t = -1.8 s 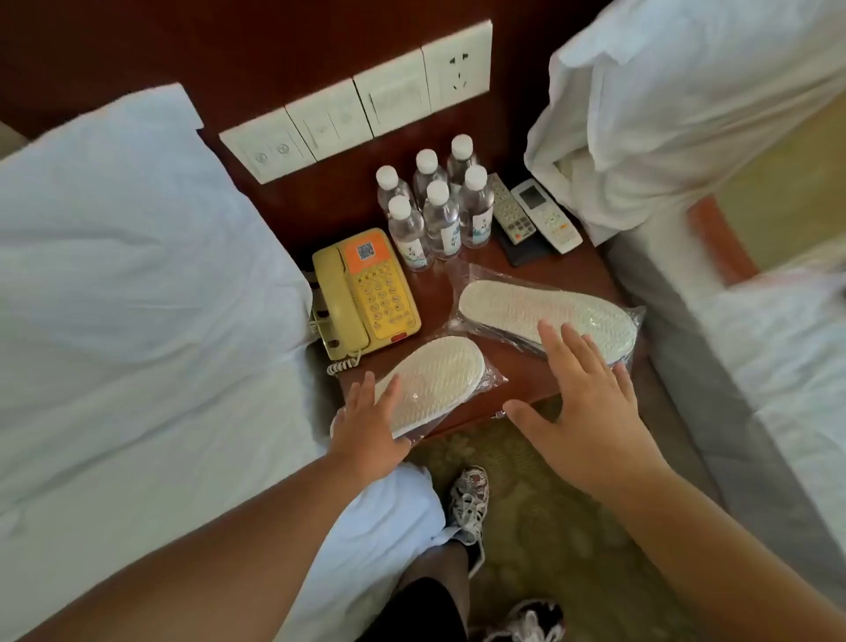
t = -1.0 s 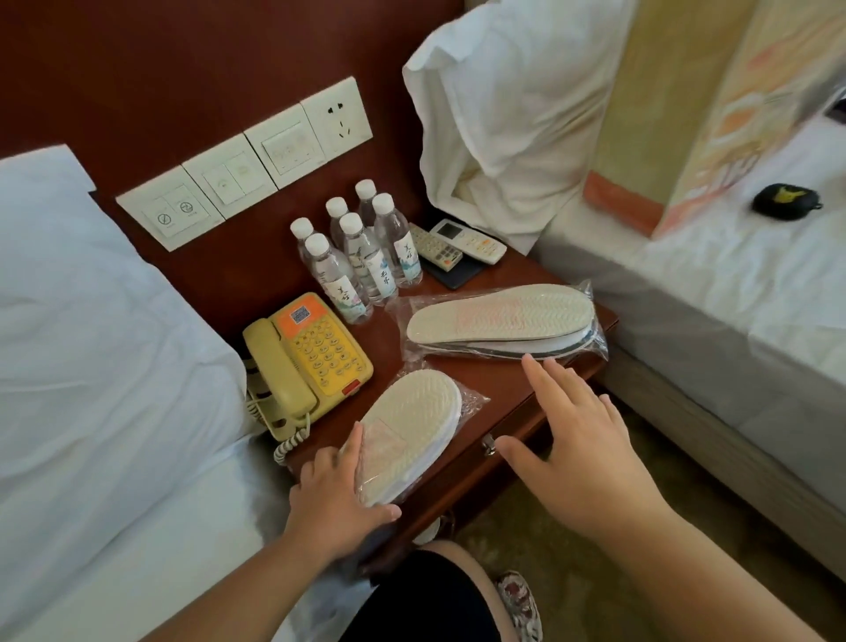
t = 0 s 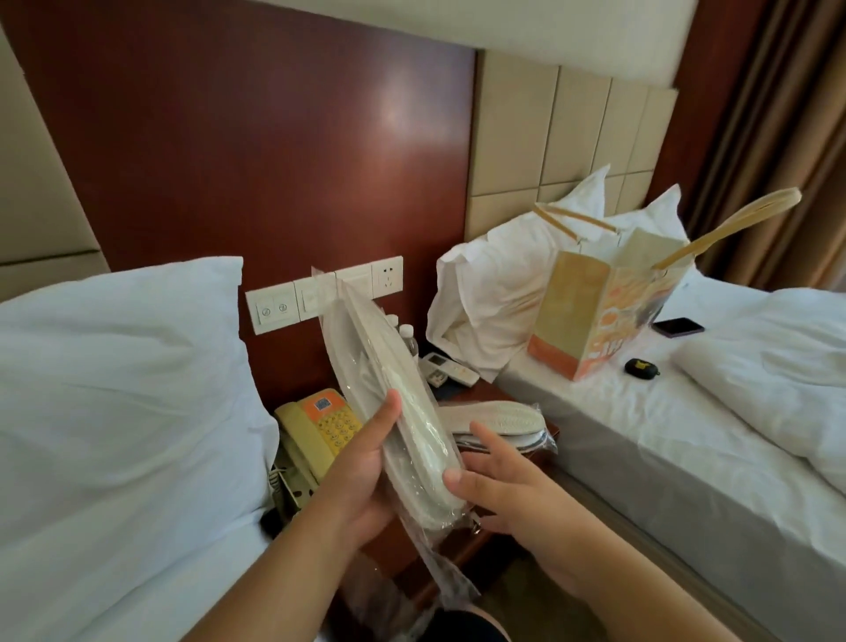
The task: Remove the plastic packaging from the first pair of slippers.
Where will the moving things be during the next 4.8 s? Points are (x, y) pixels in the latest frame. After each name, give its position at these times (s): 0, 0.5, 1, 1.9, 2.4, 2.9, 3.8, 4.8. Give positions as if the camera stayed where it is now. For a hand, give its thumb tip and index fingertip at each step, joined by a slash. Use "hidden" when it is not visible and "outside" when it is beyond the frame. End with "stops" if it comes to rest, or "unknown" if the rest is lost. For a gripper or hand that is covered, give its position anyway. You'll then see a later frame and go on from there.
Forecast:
all-white slipper: (403, 404) (403, 396) (394, 387) (426, 410) (386, 422) (394, 431) (418, 453) (441, 476)
all-white slipper: (368, 404) (361, 412) (377, 429) hidden hidden hidden hidden hidden
clear plastic wrapper: (394, 430) (395, 426) (397, 418) (428, 435) (389, 428) (392, 438) (397, 445) (364, 423)
left hand: (408, 391)/(437, 403) (383, 384)/(431, 395) (370, 375)/(422, 379) (371, 398)/(377, 399) (314, 404)/(341, 395) (313, 401)/(339, 390) (316, 387)/(328, 389) (381, 422)/(384, 418)
right hand: (436, 482)/(464, 412) (417, 470)/(455, 397) (463, 467)/(469, 460) (500, 467)/(492, 441) (459, 473)/(460, 441) (448, 481)/(457, 473) (464, 519)/(479, 504) (490, 523)/(506, 514)

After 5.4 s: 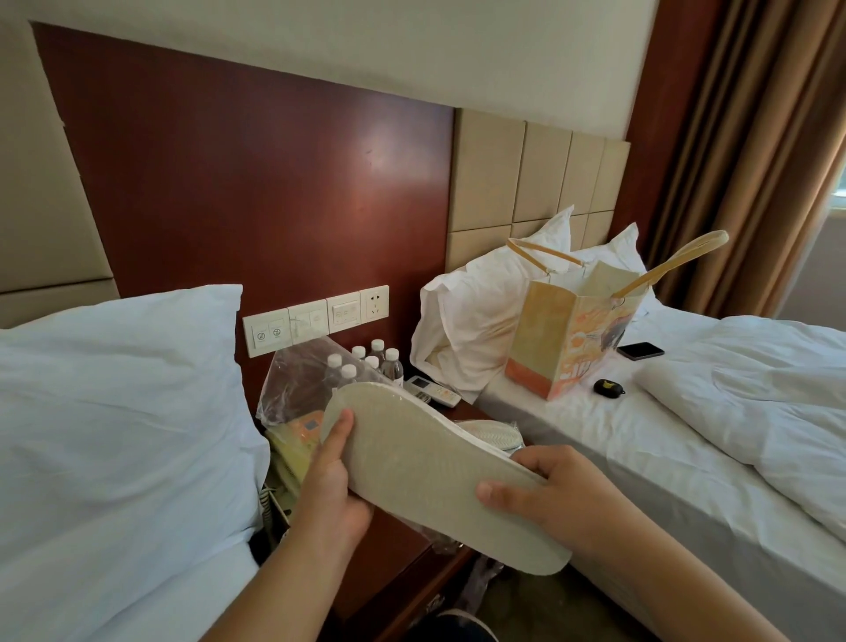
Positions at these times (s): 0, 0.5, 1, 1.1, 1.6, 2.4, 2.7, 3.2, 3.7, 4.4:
all-white slipper: (440, 477) (460, 468) (469, 447) (463, 449) (461, 455) (438, 419) (418, 419) (386, 416) (392, 423) (360, 449)
all-white slipper: hidden hidden hidden hidden hidden hidden hidden (350, 457) (363, 500) (378, 565)
clear plastic wrapper: (330, 410) (344, 389) (357, 391) (352, 392) (333, 402) (379, 521) (377, 524) (416, 519) stops
left hand: (358, 410)/(361, 411) (364, 376)/(363, 383) (369, 400)/(375, 402) (397, 418)/(401, 422) (375, 414)/(375, 418) (369, 513)/(371, 515) (360, 473)/(332, 481) (370, 474)/(373, 470) (353, 519)/(333, 545) (348, 480)/(336, 500)
right hand: (474, 490)/(487, 488) (489, 480)/(502, 479) (502, 472)/(508, 473) (494, 475)/(503, 476) (492, 483)/(504, 491) (475, 455)/(475, 461) (453, 453)/(455, 462) (423, 450)/(416, 464) (426, 484)/(421, 444) (367, 503)/(373, 481)

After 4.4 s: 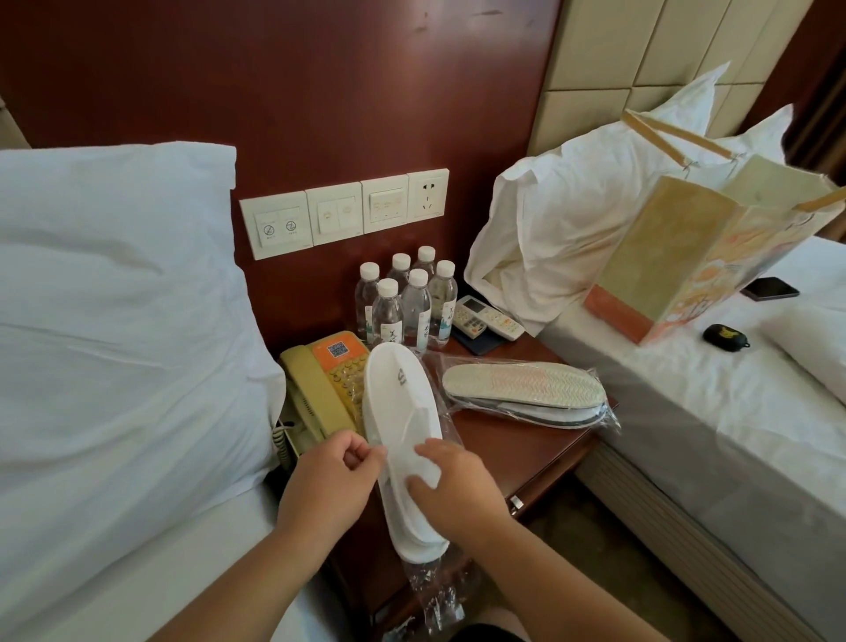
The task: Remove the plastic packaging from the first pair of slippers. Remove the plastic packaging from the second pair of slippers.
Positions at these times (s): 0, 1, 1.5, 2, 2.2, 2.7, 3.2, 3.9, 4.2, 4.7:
all-white slipper: (406, 437) outside stops
black-trimmed white slipper: (524, 387) (540, 383) (577, 367) (564, 369) (563, 352) outside outside (602, 374) (605, 385) (583, 402)
black-trimmed white slipper: (529, 414) (527, 410) (563, 396) (589, 412) (611, 425) hidden outside (729, 601) (651, 601) (595, 568)
clear plastic wrapper: (524, 394) (537, 387) (574, 369) (531, 373) (521, 365) outside outside (644, 438) (690, 506) (668, 515)
left hand: (382, 444)/(365, 468) (457, 446)/(450, 447) (487, 451)/(490, 447) (469, 380)/(547, 431) (510, 409)/(593, 440) outside/(800, 412) (701, 313)/(566, 280) (603, 402)/(574, 365) (611, 413)/(575, 366) (598, 410)/(566, 381)
right hand: (406, 474)/(414, 440) (579, 425)/(563, 390) (625, 439)/(621, 412) (711, 428)/(703, 400) (729, 405)/(724, 374) outside outside outside outside outside

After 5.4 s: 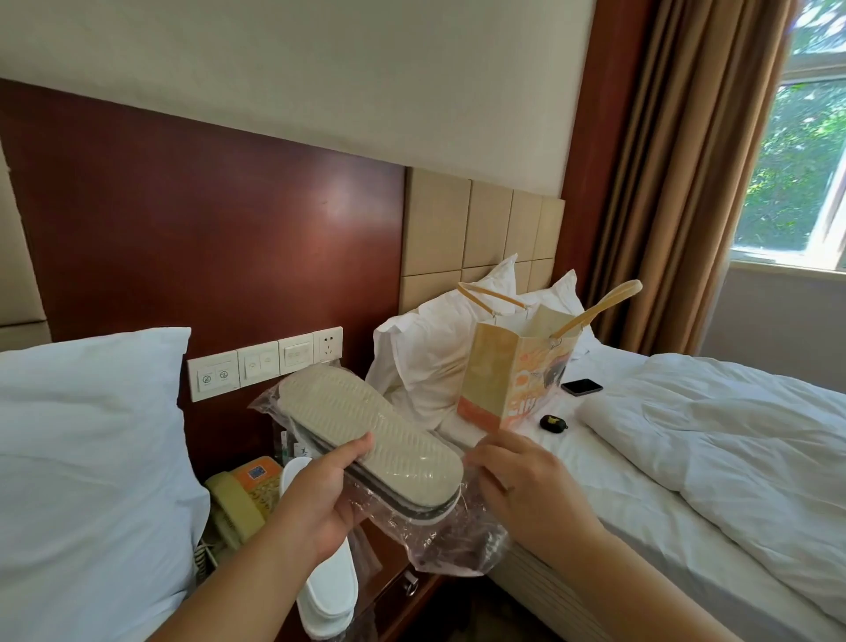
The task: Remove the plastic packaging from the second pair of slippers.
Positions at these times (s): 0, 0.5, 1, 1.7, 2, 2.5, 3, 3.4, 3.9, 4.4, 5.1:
black-trimmed white slipper: (371, 437) (369, 431) (365, 414) (394, 456) (399, 463) (435, 473) (432, 474) (440, 470) (468, 488) (476, 489) (524, 533)
black-trimmed white slipper: (377, 490) (374, 481) hidden hidden hidden hidden hidden hidden hidden hidden (518, 567)
clear plastic wrapper: (390, 463) (385, 459) (373, 428) (397, 461) (388, 463) (365, 453) (361, 455) (346, 447) (315, 441) (363, 446) (403, 461)
left hand: (382, 441)/(385, 444) (377, 437)/(383, 439) (377, 441)/(382, 428) (355, 429)/(358, 424) (345, 426)/(346, 422) (328, 416)/(340, 415) (395, 460)/(388, 455) (383, 439)/(383, 443) (349, 435)/(353, 444) (404, 473)/(399, 479) (422, 495)/(402, 487)
right hand: (476, 466)/(462, 459) (472, 468)/(489, 491) (451, 476)/(456, 416) (441, 517)/(459, 419) (462, 529)/(453, 454) (492, 515)/(484, 458) (484, 515)/(481, 461) (493, 507)/(488, 455) (526, 524)/(512, 474) (522, 517)/(514, 476) (569, 553)/(553, 522)

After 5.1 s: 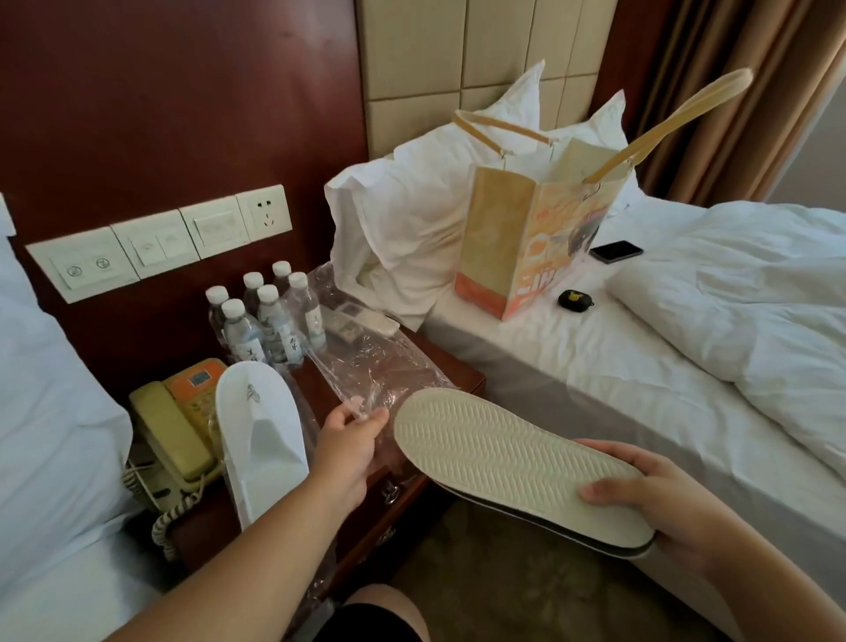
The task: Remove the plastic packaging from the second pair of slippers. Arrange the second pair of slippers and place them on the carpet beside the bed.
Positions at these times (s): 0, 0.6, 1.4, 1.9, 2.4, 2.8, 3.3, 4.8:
black-trimmed white slipper: (521, 470) (520, 429) (410, 415) (462, 418) (477, 466) (481, 458) (498, 396) (479, 479)
black-trimmed white slipper: (509, 516) (510, 467) (381, 442) (355, 463) (333, 481) (362, 496) (362, 511) (257, 469)
clear plastic wrapper: (368, 364) (383, 404) (273, 426) stops
left hand: (390, 409)/(367, 397) (393, 422)/(337, 413) (422, 466)/(409, 419) (350, 489)/(320, 393) (320, 462)/(276, 398) (316, 477)/(307, 418) (357, 450)/(263, 338) (489, 575)/(373, 378)
right hand: (585, 509)/(564, 452) (570, 464)/(562, 427) (433, 468)/(457, 411) (464, 492)/(454, 444) (490, 462)/(522, 403) (350, 564)/(450, 439) (440, 478)/(445, 413) (477, 489)/(564, 364)

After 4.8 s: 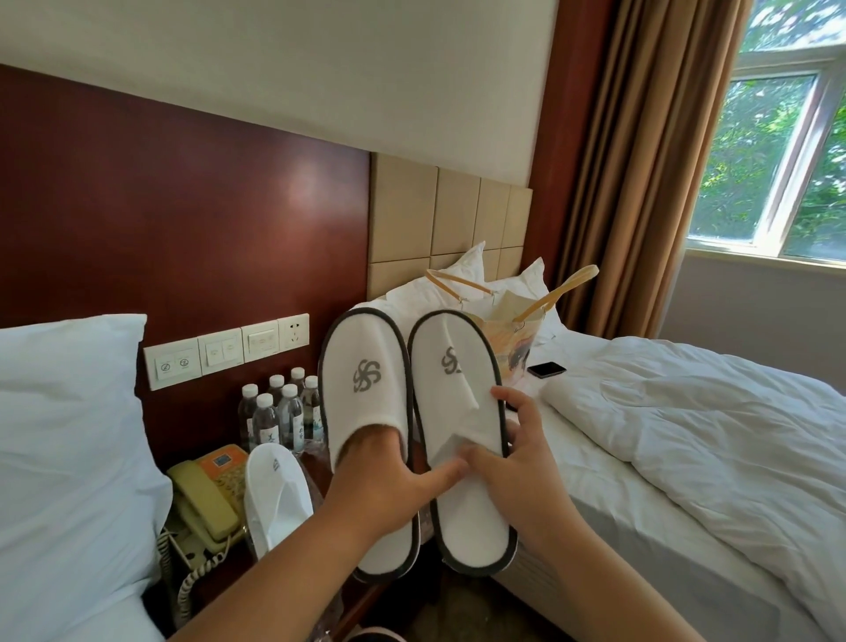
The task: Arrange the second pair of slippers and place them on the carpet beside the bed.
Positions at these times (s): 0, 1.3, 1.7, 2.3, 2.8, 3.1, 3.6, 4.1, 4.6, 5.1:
black-trimmed white slipper: (463, 439) (464, 441) (455, 439) (440, 440) (484, 434) (525, 434) (524, 395) (499, 417) (524, 427) (537, 456)
black-trimmed white slipper: (370, 439) (366, 434) (365, 437) (362, 431) (407, 452) (440, 457) (548, 483) (544, 508) (572, 522) (599, 544)
left hand: (469, 461)/(413, 408) (417, 419)/(391, 377) (420, 410)/(390, 379) (405, 411)/(391, 396) (448, 417)/(441, 426) (485, 435)/(485, 455) (419, 375)/(413, 385) (381, 428)/(416, 445) (412, 452)/(435, 458) (453, 492)/(449, 496)
right hand: (462, 447)/(490, 391) (514, 424)/(494, 394) (505, 427)/(490, 398) (445, 447)/(469, 450) (437, 470)/(443, 420) (477, 450)/(476, 449) (547, 432)/(520, 433) (549, 449)/(529, 455) (573, 454)/(550, 459) (576, 463)/(568, 480)

